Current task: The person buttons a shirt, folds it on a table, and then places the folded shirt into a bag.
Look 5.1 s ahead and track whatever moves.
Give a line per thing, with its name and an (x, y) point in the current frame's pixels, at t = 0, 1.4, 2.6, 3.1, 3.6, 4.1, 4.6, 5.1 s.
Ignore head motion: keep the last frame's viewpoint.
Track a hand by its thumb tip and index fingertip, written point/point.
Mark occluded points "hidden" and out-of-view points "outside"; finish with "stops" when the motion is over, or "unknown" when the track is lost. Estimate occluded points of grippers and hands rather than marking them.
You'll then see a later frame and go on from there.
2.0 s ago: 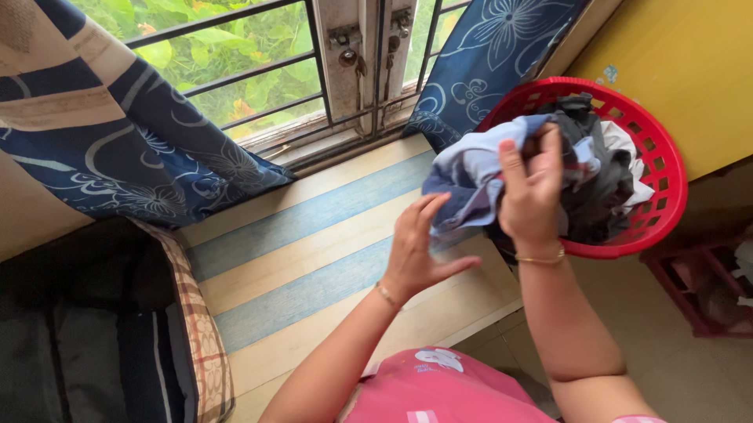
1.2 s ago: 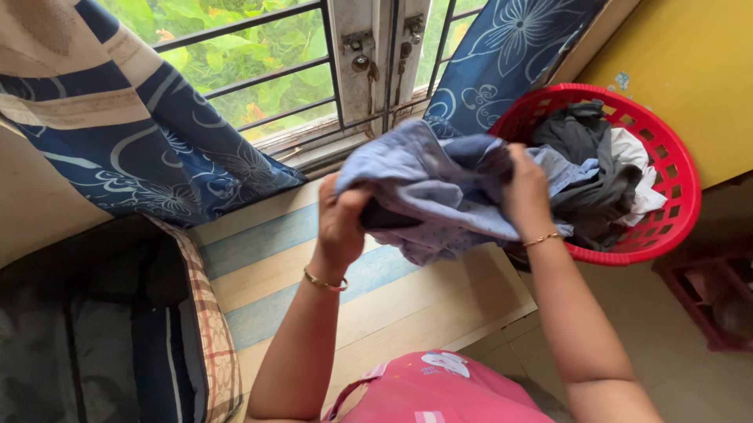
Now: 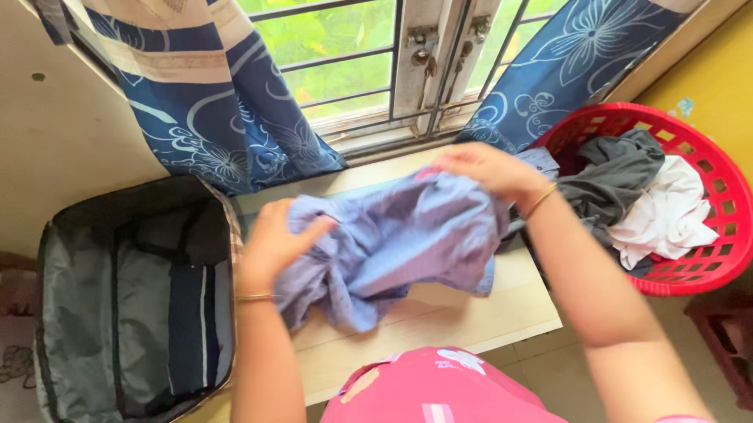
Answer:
light blue patterned button-up shirt: (394, 241) (394, 233) (418, 227) (419, 233) (405, 235) (380, 241) (406, 265) (397, 257)
dark grey garment: (606, 182) (622, 176) (613, 206) stops
left hand: (329, 225)/(297, 198) (310, 220)/(328, 213) (380, 220)/(384, 188) (361, 223)/(357, 226) (306, 229)/(306, 219) (287, 240)/(264, 218) (369, 248)/(371, 217) (294, 225)/(292, 217)
right hand: (439, 164)/(425, 177) (648, 172)/(631, 165) (408, 251)/(430, 220) (469, 216)/(461, 211) (484, 219)/(476, 203) (479, 179)/(454, 172) (440, 215)/(451, 202) (462, 197)/(460, 200)

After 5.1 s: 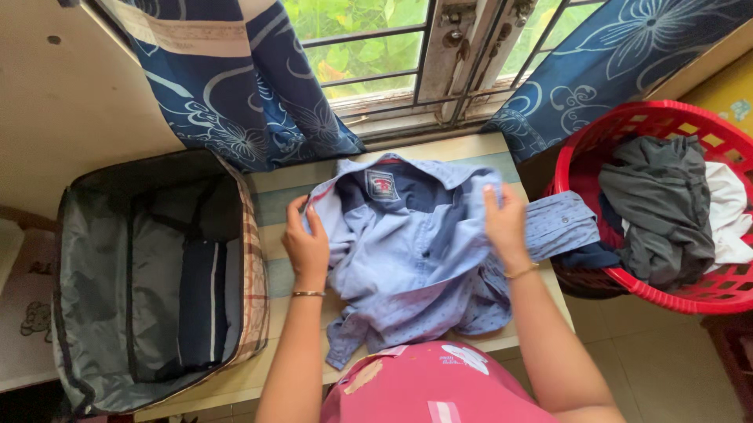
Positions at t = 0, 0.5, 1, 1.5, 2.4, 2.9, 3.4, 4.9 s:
left hand: (310, 208)/(308, 200) (380, 271)/(383, 255) (370, 248)/(363, 246) (393, 255)/(390, 247) (393, 250)/(395, 247) (394, 251)/(395, 248) (393, 245)/(390, 245) (370, 291)/(375, 277)
right hand: (486, 188)/(484, 191) (449, 293)/(451, 275) (414, 255)/(416, 242) (408, 257)/(418, 251) (398, 249)/(403, 252) (401, 253)/(401, 256) (397, 251)/(399, 252) (415, 277)/(418, 259)

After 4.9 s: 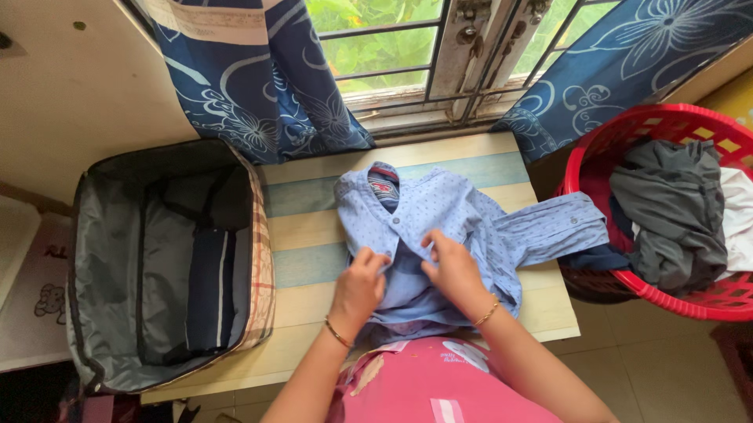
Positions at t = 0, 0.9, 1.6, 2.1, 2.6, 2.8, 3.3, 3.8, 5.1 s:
left hand: (380, 279)/(386, 265) (380, 266)/(379, 264) (402, 264)/(403, 258) (402, 269)/(402, 263) (400, 266)/(400, 263) (399, 264)/(401, 260) (398, 254)/(396, 256) (376, 217)/(374, 216) (400, 264)/(387, 262)
right hand: (426, 267)/(429, 248) (415, 262)/(416, 258) (406, 265)/(413, 263) (409, 264)/(413, 263) (407, 265)/(409, 269) (405, 265)/(410, 267) (405, 256)/(408, 261) (423, 261)/(424, 250) (418, 259)/(414, 250)

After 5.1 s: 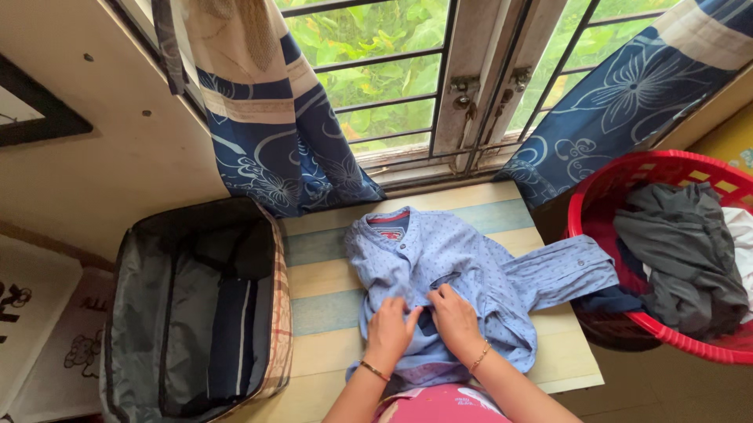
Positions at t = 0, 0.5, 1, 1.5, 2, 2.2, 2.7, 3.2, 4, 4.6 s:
light blue patterned button-up shirt: (438, 282) (438, 280) (438, 282) (438, 282) (439, 284) (438, 283) (439, 283) (441, 285) (437, 282) (453, 287)
left hand: (416, 312)/(404, 310) (420, 316)/(414, 311) (426, 315)/(427, 312) (423, 316)/(432, 301) (424, 313)/(426, 312) (424, 313)/(424, 311) (421, 311)/(422, 306) (418, 304)/(418, 302) (405, 291)/(403, 285) (428, 304)/(428, 303)
right hand: (434, 307)/(430, 298) (441, 308)/(446, 304) (433, 310)/(438, 309) (434, 310)/(444, 306) (428, 315)/(438, 317) (429, 312)/(437, 316) (428, 315)/(431, 319) (426, 309)/(431, 308) (436, 255)/(436, 263) (512, 212)/(496, 209)

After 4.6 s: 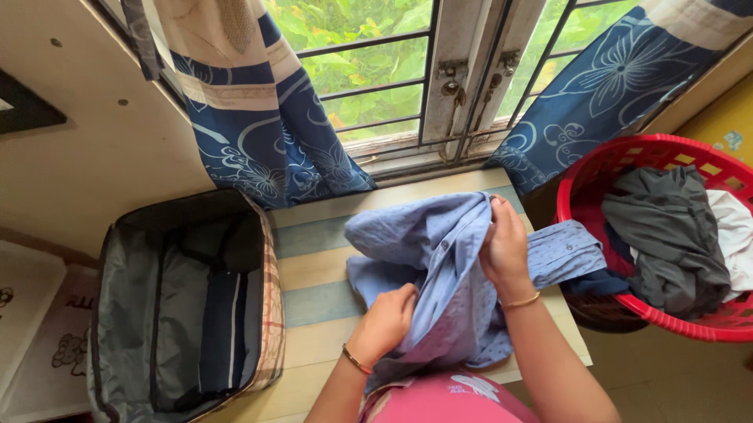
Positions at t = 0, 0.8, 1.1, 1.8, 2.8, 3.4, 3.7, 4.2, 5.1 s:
light blue patterned button-up shirt: (441, 276) (434, 270) (433, 272) (437, 268) (451, 263) (452, 262) (451, 262) (449, 262) (444, 263)
left hand: (417, 294)/(417, 294) (366, 298)/(381, 276) (378, 330)/(395, 304) (393, 352)/(404, 341) (442, 264)/(444, 261) (443, 266)/(445, 262) (442, 265)/(445, 261) (439, 261)/(438, 260) (429, 298)/(423, 294)
right hand: (499, 201)/(483, 198) (499, 183)/(492, 181) (439, 237)/(449, 225) (451, 304)/(445, 288) (452, 268)/(463, 266) (455, 267)/(453, 273) (447, 270)/(451, 274) (444, 268)/(447, 272) (456, 309)/(471, 306)

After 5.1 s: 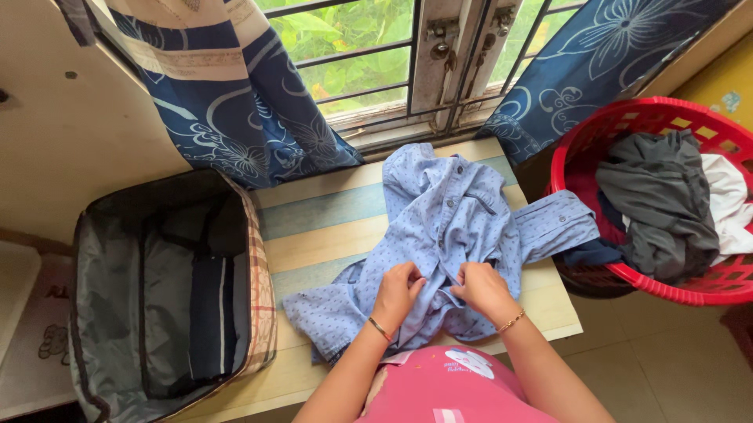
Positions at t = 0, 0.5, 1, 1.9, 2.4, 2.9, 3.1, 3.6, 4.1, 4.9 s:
left hand: (424, 281)/(417, 277) (427, 271)/(429, 267) (425, 266)/(425, 263) (414, 256)/(417, 229) (435, 296)/(422, 286) (439, 305)/(424, 280) (433, 307)/(425, 301) (428, 312)/(412, 312) (396, 299)/(386, 304) (404, 270)/(406, 268)
right hand: (451, 291)/(466, 287) (434, 272)/(441, 277) (433, 267)/(433, 270) (437, 253)/(449, 255) (440, 281)/(451, 272) (444, 289)/(436, 269) (449, 267)/(442, 251) (453, 223)/(440, 214) (445, 246)/(451, 233) (421, 283)/(431, 284)

